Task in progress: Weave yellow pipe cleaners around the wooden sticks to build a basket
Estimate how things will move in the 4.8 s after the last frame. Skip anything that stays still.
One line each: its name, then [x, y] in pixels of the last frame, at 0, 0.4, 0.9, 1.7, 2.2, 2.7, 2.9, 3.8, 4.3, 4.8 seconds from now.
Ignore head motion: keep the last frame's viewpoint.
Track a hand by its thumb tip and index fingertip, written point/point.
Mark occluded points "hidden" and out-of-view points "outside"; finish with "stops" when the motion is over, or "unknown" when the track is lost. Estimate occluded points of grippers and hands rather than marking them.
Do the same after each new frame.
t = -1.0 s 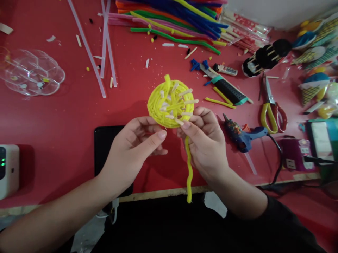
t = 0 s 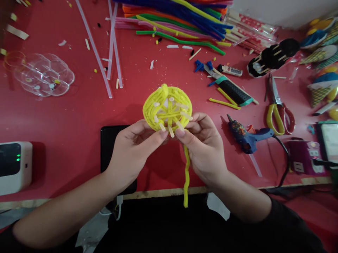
yellow woven basket with wooden sticks: [167, 109] [169, 109] [167, 110] [168, 109] [166, 109] [164, 108] [164, 107] [180, 111] [180, 111] [175, 114]
yellow pipe cleaner strand: [187, 169] [188, 169] [189, 168] [188, 168] [188, 167] [194, 139] [192, 164] [205, 164] [206, 159] [203, 157]
left hand: [169, 130]/[167, 127] [168, 129]/[166, 128] [167, 127]/[166, 126] [171, 132]/[170, 125] [171, 131]/[170, 123] [170, 130]/[169, 124] [170, 132]/[169, 125] [163, 142]/[158, 149] [155, 104]/[151, 107] [135, 102]/[142, 109]
right hand: [176, 130]/[189, 124] [176, 132]/[189, 126] [175, 133]/[189, 127] [173, 135]/[191, 129] [173, 133]/[190, 130] [176, 135]/[182, 137] [175, 128]/[174, 124] [194, 122]/[186, 123] [195, 120]/[187, 123] [189, 122]/[185, 125]

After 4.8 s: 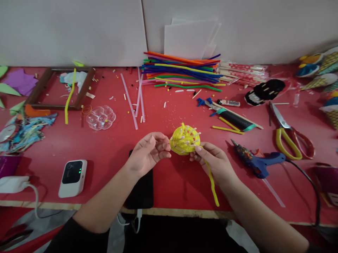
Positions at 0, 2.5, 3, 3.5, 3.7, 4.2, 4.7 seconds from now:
yellow woven basket with wooden sticks: [185, 140] hidden hidden [212, 138] [201, 130] [220, 122] [208, 128]
yellow pipe cleaner strand: [211, 177] hidden hidden [202, 180] [216, 177] [228, 173] [233, 185]

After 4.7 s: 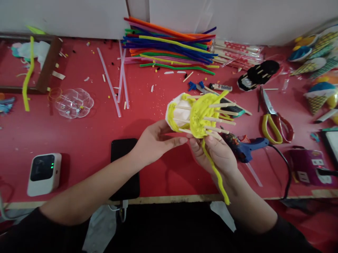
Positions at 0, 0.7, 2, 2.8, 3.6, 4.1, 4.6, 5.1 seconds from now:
yellow woven basket with wooden sticks: [195, 115] [238, 100] [218, 108] [197, 115] [184, 121] [178, 120] stops
yellow pipe cleaner strand: [217, 173] [229, 163] [225, 171] [209, 171] [204, 169] [208, 145] [202, 149] [215, 155]
left hand: [191, 140]/[185, 125] [167, 181]/[175, 147] [173, 115]/[179, 108] [185, 143]/[165, 125] [182, 138]/[182, 138] [179, 135]/[176, 136] [174, 137]/[175, 136] [176, 140]/[178, 139]
right hand: [203, 134]/[197, 130] [237, 126]/[232, 122] [222, 132]/[212, 124] [198, 138]/[204, 131] [188, 140]/[189, 136] [193, 139]/[190, 141] [194, 151]/[192, 147] [195, 148]/[197, 152]

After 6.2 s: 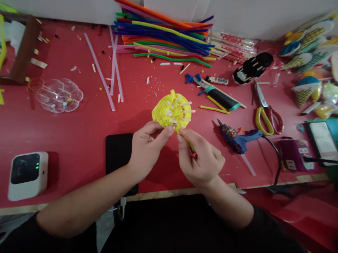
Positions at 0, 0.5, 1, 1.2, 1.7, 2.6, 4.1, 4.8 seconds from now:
yellow woven basket with wooden sticks: [172, 112] [170, 109] [174, 113] [177, 115] [173, 113] [175, 114] [177, 117] [179, 116]
yellow pipe cleaner strand: [190, 144] [182, 130] [179, 131] [182, 134] [182, 130] [195, 142] [185, 133] [187, 131]
left hand: [174, 127]/[171, 133] [174, 128]/[175, 127] [177, 129]/[176, 131] [179, 132]/[178, 134] [176, 130]/[179, 130] [179, 130]/[179, 127] [182, 132]/[178, 129] [183, 135]/[181, 128]
right hand: [181, 137]/[177, 132] [184, 136]/[178, 133] [181, 139]/[175, 130] [182, 140]/[178, 136] [186, 138]/[178, 127] [183, 134]/[180, 130] [185, 136]/[179, 136] [188, 134]/[181, 131]

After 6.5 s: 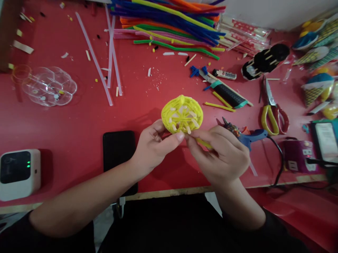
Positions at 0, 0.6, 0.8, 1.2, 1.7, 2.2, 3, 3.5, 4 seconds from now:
yellow woven basket with wooden sticks: [182, 115] [183, 113] [183, 113] [182, 114] [180, 113] [182, 114] [189, 119] stops
yellow pipe cleaner strand: [203, 143] [200, 145] [201, 146] [201, 147] [194, 130] [208, 130] [209, 133] [210, 135] hidden
left hand: [189, 133]/[183, 125] [188, 129]/[184, 126] [188, 129]/[183, 127] [184, 127]/[180, 130] [180, 124]/[179, 126] [183, 128]/[184, 126] [191, 138]/[192, 130] [189, 139]/[192, 133] [187, 146]/[186, 146]
right hand: [192, 132]/[188, 137] [192, 134]/[183, 135] [192, 134]/[183, 134] [192, 135]/[183, 136] [194, 130]/[192, 131] [193, 131]/[203, 122] [198, 135]/[210, 124] [195, 135]/[208, 135] [196, 142]/[212, 143]

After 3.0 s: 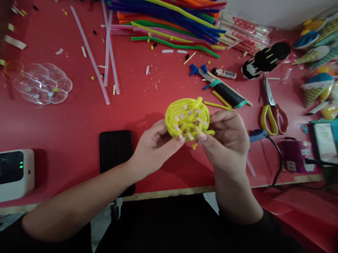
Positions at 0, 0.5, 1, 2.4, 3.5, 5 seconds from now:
yellow woven basket with wooden sticks: [187, 119] [186, 120] [187, 120] [173, 109] [174, 116] [178, 116]
yellow pipe cleaner strand: [207, 134] [209, 135] hidden [202, 139] [187, 130] [193, 126]
left hand: [189, 138]/[190, 130] [187, 139]/[190, 133] [185, 147]/[184, 147] [173, 133]/[176, 132] [179, 134]/[177, 133] [187, 134]/[183, 130]
right hand: [197, 135]/[209, 125] [193, 136]/[207, 136] [194, 143]/[210, 144] [191, 139]/[196, 142] [187, 139]/[183, 135] [194, 136]/[186, 136]

